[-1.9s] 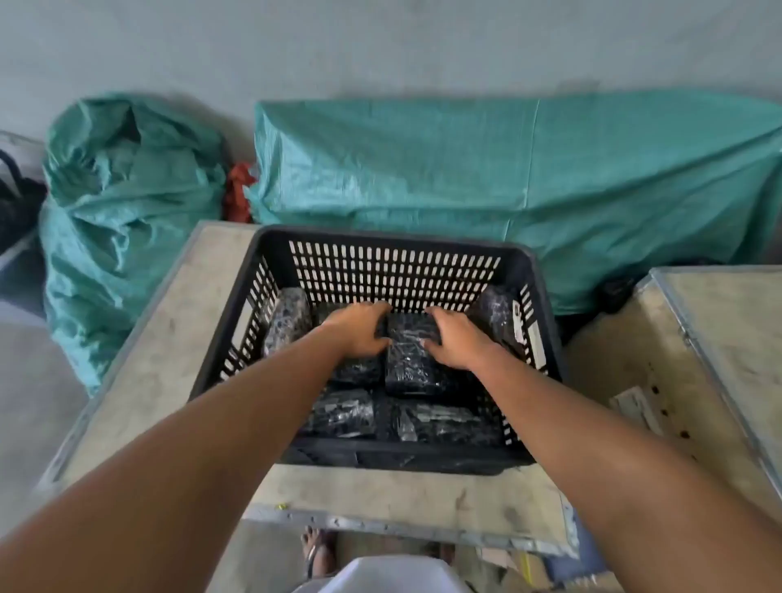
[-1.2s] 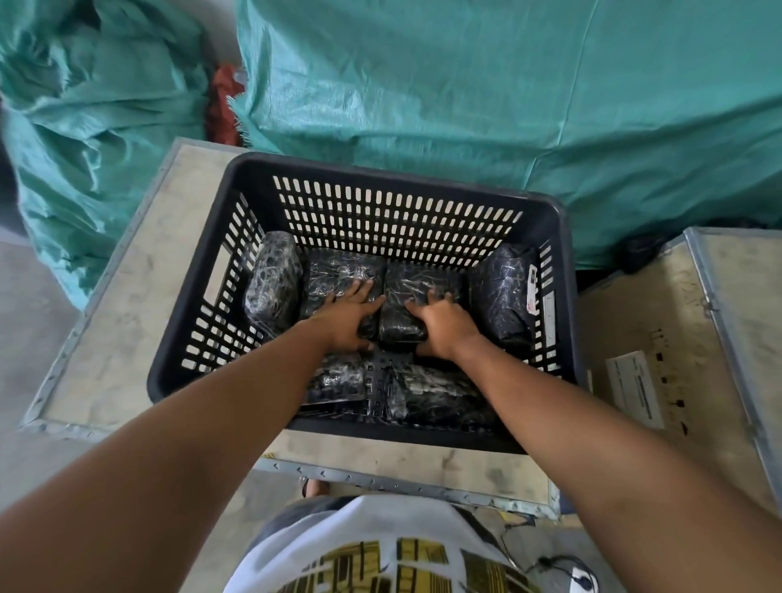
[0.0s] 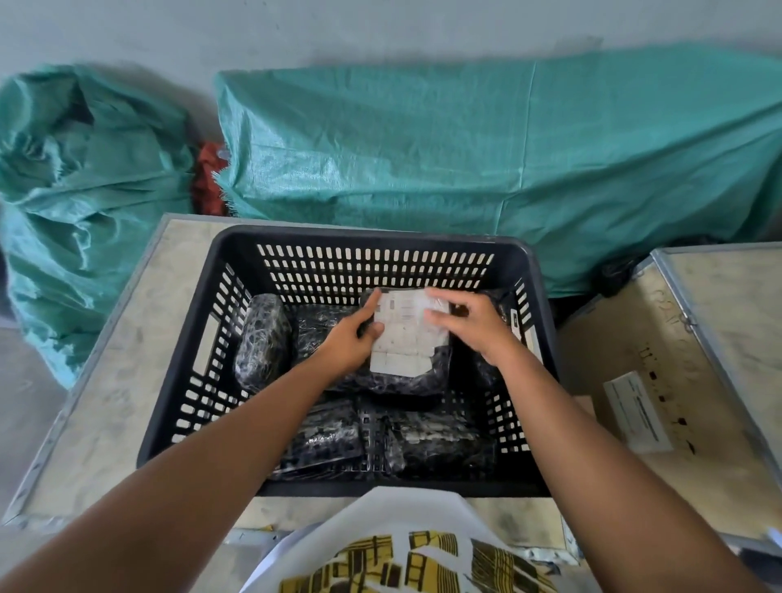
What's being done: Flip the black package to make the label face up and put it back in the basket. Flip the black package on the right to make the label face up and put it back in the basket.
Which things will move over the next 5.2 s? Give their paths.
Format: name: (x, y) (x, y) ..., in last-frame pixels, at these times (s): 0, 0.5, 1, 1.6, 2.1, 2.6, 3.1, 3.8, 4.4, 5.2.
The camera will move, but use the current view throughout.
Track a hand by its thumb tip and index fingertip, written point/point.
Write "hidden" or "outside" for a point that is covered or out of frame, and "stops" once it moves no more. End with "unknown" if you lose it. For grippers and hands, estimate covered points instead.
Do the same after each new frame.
black wrapped package with white label: (409, 340) (418, 337) (417, 340) (433, 352) (433, 352) (433, 352) hidden hidden hidden hidden
black package with red-printed white label: (491, 348) (491, 348) (491, 348) (485, 331) (481, 331) (490, 290) (441, 308) (421, 330) (420, 334) (447, 360)
left hand: (383, 325)/(379, 289) (395, 376)/(391, 310) (391, 376)/(393, 337) (392, 376)/(392, 335) (422, 372)/(430, 312) (436, 347)/(436, 274) (379, 288)/(396, 258) (399, 364)/(393, 312) (397, 366)/(388, 319) (399, 470)/(424, 415)
right hand: (423, 315)/(425, 287) (426, 367)/(424, 304) (423, 360)/(426, 337) (458, 344)/(487, 301) (460, 343)/(478, 297) (464, 276)/(471, 253) (440, 328)/(457, 261) (430, 356)/(444, 302) (433, 355)/(441, 312) (462, 462)/(449, 430)

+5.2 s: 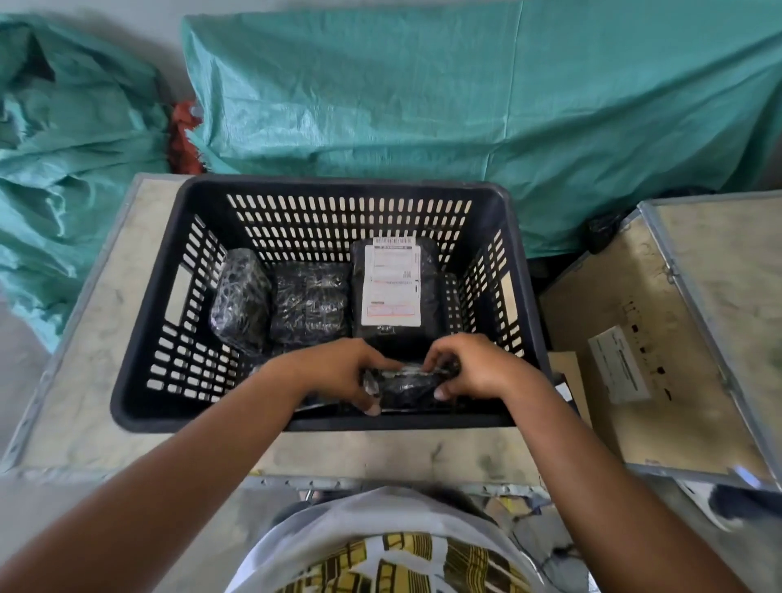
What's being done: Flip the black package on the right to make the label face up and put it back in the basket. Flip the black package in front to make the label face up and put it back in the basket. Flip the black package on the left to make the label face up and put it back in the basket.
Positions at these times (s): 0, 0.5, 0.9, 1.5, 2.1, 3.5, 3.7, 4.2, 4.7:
black wrapped package with white label: (409, 384) (404, 367) (406, 325) (411, 287) (403, 277) stops
black wrapped package with white label: (310, 303) (310, 303) (310, 303) (310, 303) (310, 303) (310, 303) (304, 296) (283, 285) (255, 269)
left hand: (376, 411)/(401, 362) (383, 359)/(409, 326) (370, 305)/(383, 272) (403, 308)/(383, 228) (394, 298)/(376, 227) (198, 298)/(193, 254) (193, 295)/(193, 256) (196, 286)/(188, 248) (216, 274)/(215, 239)
right hand: (437, 402)/(425, 373) (440, 334)/(427, 327) (418, 331)/(415, 304) (421, 288)/(426, 247) (412, 281)/(428, 233) (327, 343)/(281, 318) (328, 334)/(280, 303) (297, 318)/(268, 291) (294, 253)/(273, 229)

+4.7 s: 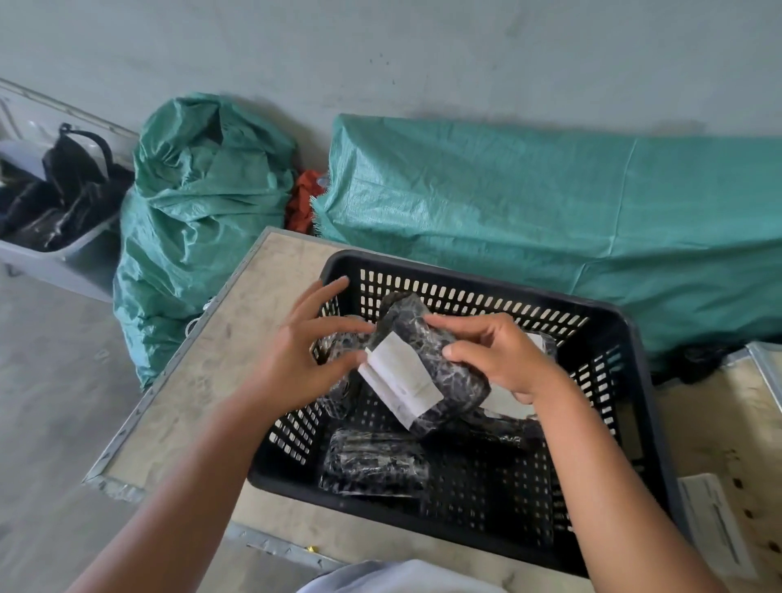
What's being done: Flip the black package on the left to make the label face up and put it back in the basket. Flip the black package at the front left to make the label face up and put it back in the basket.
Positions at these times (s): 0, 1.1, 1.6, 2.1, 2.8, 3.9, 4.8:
black wrapped package with white label: (423, 364) (409, 365) (405, 380) (405, 381) (403, 415) stops
black wrapped package with white label: (343, 373) (343, 373) (343, 373) (343, 373) (344, 365) (403, 359) (417, 312)
left hand: (368, 353)/(375, 321) (390, 387)/(396, 325) (378, 390)/(383, 354) (378, 384)/(381, 348) (311, 357)/(319, 328) (343, 356)/(351, 315) (397, 323)/(404, 284)
right hand: (439, 348)/(421, 319) (413, 382)/(427, 323) (426, 398)/(423, 359) (419, 407)/(423, 380) (337, 372)/(332, 346) (426, 346)/(413, 318) (428, 363)/(462, 271)

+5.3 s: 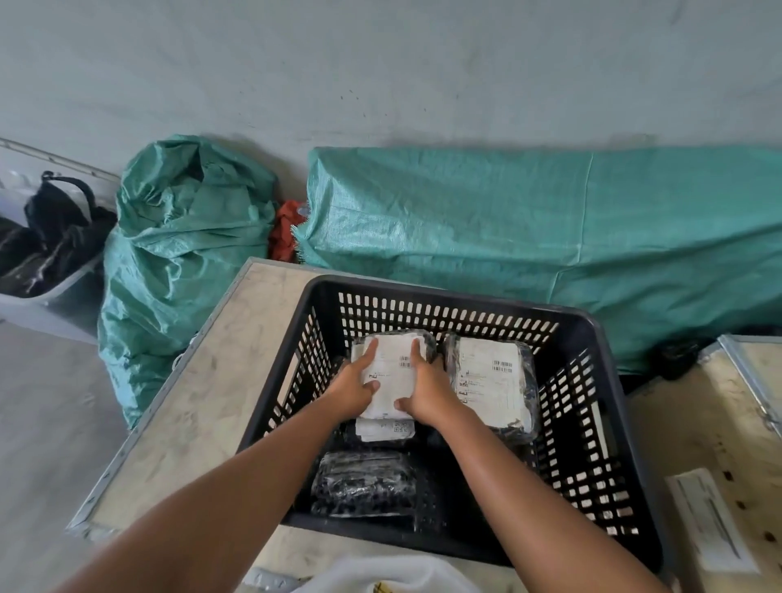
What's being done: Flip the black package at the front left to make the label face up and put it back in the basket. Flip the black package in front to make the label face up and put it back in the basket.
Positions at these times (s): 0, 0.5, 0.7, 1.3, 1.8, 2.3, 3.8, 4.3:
black wrapped package with white label: (391, 375) (392, 380) (385, 381) (386, 413) stops
black wrapped package with white label: (364, 484) (364, 484) (364, 484) (364, 484) (374, 476) (377, 462) (395, 369) (395, 369)
left hand: (376, 383)/(375, 336) (374, 401)/(380, 351) (373, 402)/(379, 352) (359, 444)/(369, 416) (336, 492)/(366, 452) (340, 464)/(383, 422) (379, 398)/(369, 338) (376, 396)/(378, 345)
right hand: (392, 406)/(416, 336) (403, 412)/(420, 352) (406, 411)/(422, 352) (417, 451)/(405, 421) (405, 490)/(387, 471) (406, 468)/(388, 459) (406, 378)/(417, 335) (409, 376)/(423, 340)

